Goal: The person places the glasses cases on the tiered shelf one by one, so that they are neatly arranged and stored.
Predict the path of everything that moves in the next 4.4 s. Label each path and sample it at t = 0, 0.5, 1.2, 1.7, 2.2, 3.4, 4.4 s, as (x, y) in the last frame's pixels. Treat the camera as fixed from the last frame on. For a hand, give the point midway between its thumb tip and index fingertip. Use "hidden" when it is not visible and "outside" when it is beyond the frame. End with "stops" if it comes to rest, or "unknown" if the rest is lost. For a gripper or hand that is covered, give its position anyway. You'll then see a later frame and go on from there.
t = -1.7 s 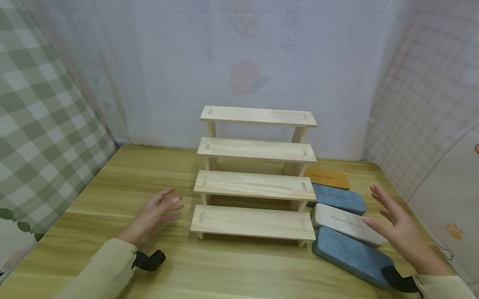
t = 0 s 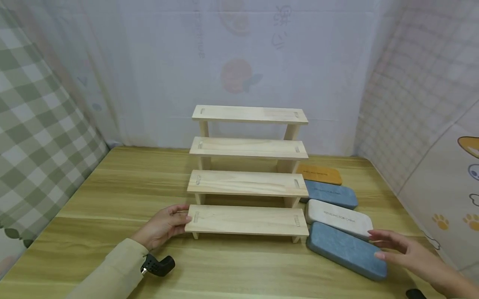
plain blue glasses case: (347, 250) (347, 250) (347, 249) (348, 248) (352, 247) (346, 175) (291, 114)
right hand: (380, 242) (375, 251) (372, 257) (374, 254) (379, 252) (374, 181) (315, 116)

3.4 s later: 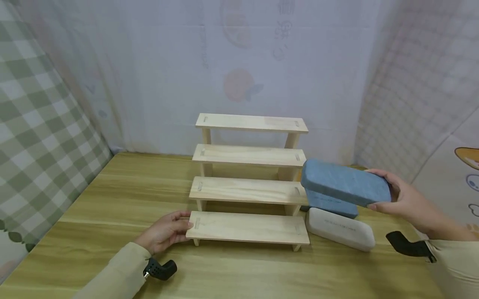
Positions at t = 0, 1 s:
plain blue glasses case: (346, 183) (292, 122)
right hand: (373, 189) (316, 125)

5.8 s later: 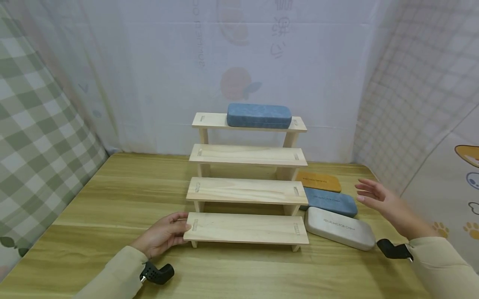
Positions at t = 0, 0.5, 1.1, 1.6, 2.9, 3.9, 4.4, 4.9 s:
white glasses case: (340, 228) (340, 228) (339, 228) (339, 228) (348, 220) (352, 178) (331, 165) (308, 157)
right hand: (366, 188) (367, 211) (365, 226) (363, 231) (375, 228) (377, 189) (357, 172) (332, 162)

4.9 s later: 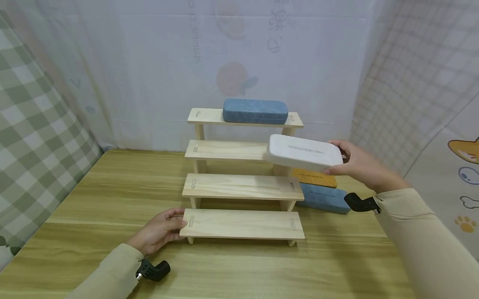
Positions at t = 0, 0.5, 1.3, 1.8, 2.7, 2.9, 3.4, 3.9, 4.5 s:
white glasses case: (305, 153) (286, 151) (263, 146) (258, 146) stops
right hand: (328, 158) (309, 155) (286, 149) (282, 146) (280, 143) (280, 143) (290, 143) (321, 146) (345, 169)

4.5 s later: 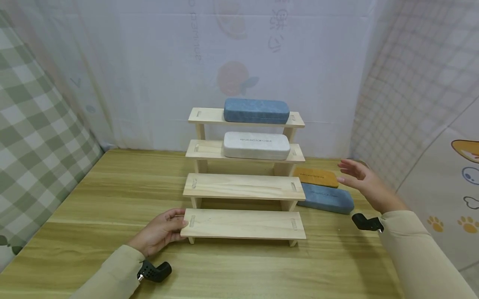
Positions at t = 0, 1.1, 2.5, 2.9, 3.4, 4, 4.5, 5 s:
blue glasses case with lettering: (325, 198) (325, 198) (326, 197) (330, 195) (338, 186) (342, 183) (345, 184) (330, 187)
right hand: (347, 168) (350, 195) (346, 199) (352, 197) (361, 190) (367, 185) (374, 186) (357, 189)

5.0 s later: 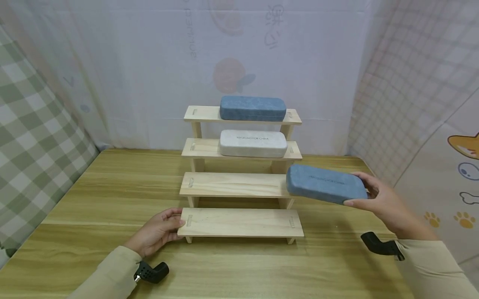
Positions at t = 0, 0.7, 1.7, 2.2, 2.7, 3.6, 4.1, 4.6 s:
blue glasses case with lettering: (326, 184) (291, 183) (268, 181) (260, 181) (255, 181) stops
right hand: (354, 186) (317, 184) (294, 181) (284, 180) (279, 179) (279, 178) (282, 178) (301, 177)

